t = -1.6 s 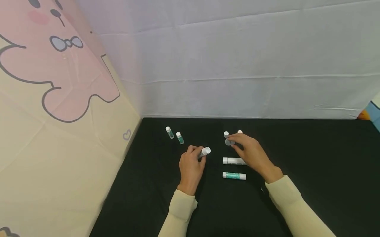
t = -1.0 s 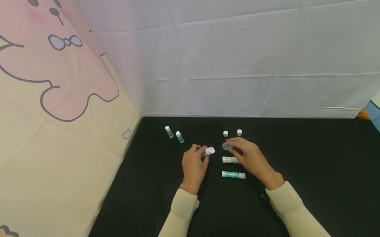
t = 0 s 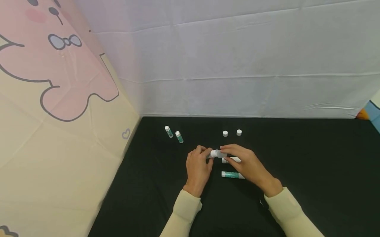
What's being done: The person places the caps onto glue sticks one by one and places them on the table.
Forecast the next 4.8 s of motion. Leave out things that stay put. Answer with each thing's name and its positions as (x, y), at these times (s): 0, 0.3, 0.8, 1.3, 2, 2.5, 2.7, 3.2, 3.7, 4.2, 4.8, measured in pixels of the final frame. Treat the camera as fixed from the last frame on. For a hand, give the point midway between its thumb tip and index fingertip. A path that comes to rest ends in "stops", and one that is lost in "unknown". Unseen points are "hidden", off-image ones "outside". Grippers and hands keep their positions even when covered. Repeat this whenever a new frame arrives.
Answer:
large white glue stick: (213, 154) (215, 156) (218, 157) (220, 160) (222, 163) (223, 164) (225, 165) (231, 170) (240, 178) (245, 187) (245, 191)
translucent glue stick cap: (221, 153) (223, 155) (224, 157) (227, 160) (229, 163) (229, 164) (230, 164) (238, 170) (245, 179) (251, 187) (251, 192)
left hand: (212, 154) (215, 155) (218, 156) (221, 159) (222, 161) (223, 162) (223, 162) (230, 169) (238, 178) (241, 187) (241, 192)
right hand: (223, 156) (224, 156) (223, 158) (223, 161) (225, 164) (226, 164) (227, 164) (232, 160) (237, 155) (239, 151) (240, 147)

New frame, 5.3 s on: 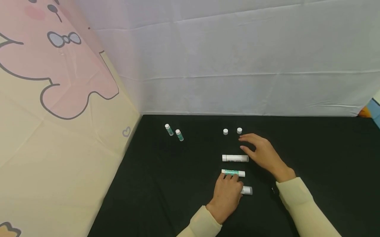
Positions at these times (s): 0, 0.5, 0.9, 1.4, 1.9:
left hand: (240, 192) (240, 191) (236, 179) (201, 148) (180, 140)

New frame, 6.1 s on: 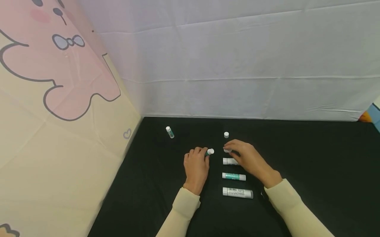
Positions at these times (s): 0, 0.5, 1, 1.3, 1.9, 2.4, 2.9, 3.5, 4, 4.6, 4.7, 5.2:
small green glue stick: (209, 153) (212, 157) (216, 159) (217, 161) (219, 162) (222, 163) (223, 164) stops
small white glue stick cap: (227, 150) (225, 154) (222, 158) (221, 160) (223, 161) (225, 162) (227, 163) (228, 164) (229, 164) (230, 167) (230, 168) (230, 164)
left hand: (207, 151) (211, 156) (215, 158) (218, 159) (220, 160) (223, 161) (224, 163) (222, 161) (226, 163) (224, 166) (225, 167) (225, 164)
right hand: (226, 151) (225, 156) (224, 161) (224, 164) (223, 164) (227, 165) (227, 166) (227, 166) (229, 165) (227, 168) (227, 169) (227, 165)

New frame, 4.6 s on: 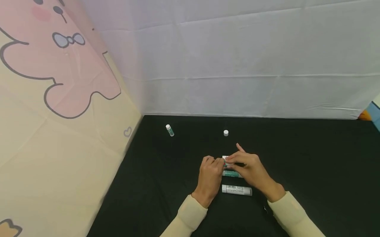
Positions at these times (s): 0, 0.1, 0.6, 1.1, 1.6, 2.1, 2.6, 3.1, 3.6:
small green glue stick: (225, 165) (225, 166) (225, 163) (213, 161) (208, 165) (208, 168) (207, 169) (204, 171) (204, 171)
small white glue stick cap: (229, 165) (229, 166) (230, 162) (218, 157) (212, 161) (211, 165) stops
left hand: (223, 163) (224, 165) (225, 162) (215, 161) (208, 166) (208, 169) (207, 167) (194, 154) (186, 149)
right hand: (226, 166) (226, 166) (226, 162) (230, 158) (235, 157) (236, 155) (236, 152) (235, 149) (233, 146)

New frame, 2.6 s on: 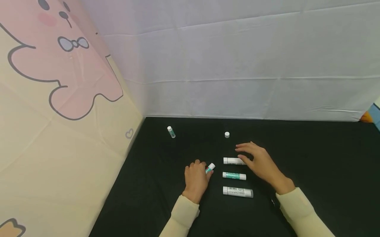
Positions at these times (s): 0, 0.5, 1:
left hand: (208, 169) (195, 155) (187, 151)

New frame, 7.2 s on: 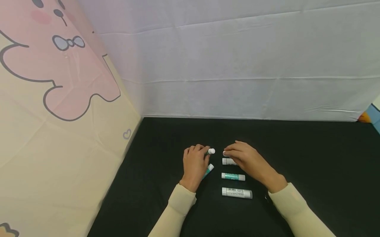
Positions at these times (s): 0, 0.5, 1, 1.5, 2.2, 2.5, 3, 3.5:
small green glue stick: (210, 152) (215, 155) (218, 157) (220, 159) (224, 160) (225, 162) stops
small white glue stick cap: (226, 153) (223, 155) (223, 156) (224, 158) (228, 160) (230, 162) stops
left hand: (209, 151) (214, 154) (219, 156) (221, 158) (225, 160) stops
right hand: (227, 156) (226, 158) (227, 160) (226, 162) (228, 163) stops

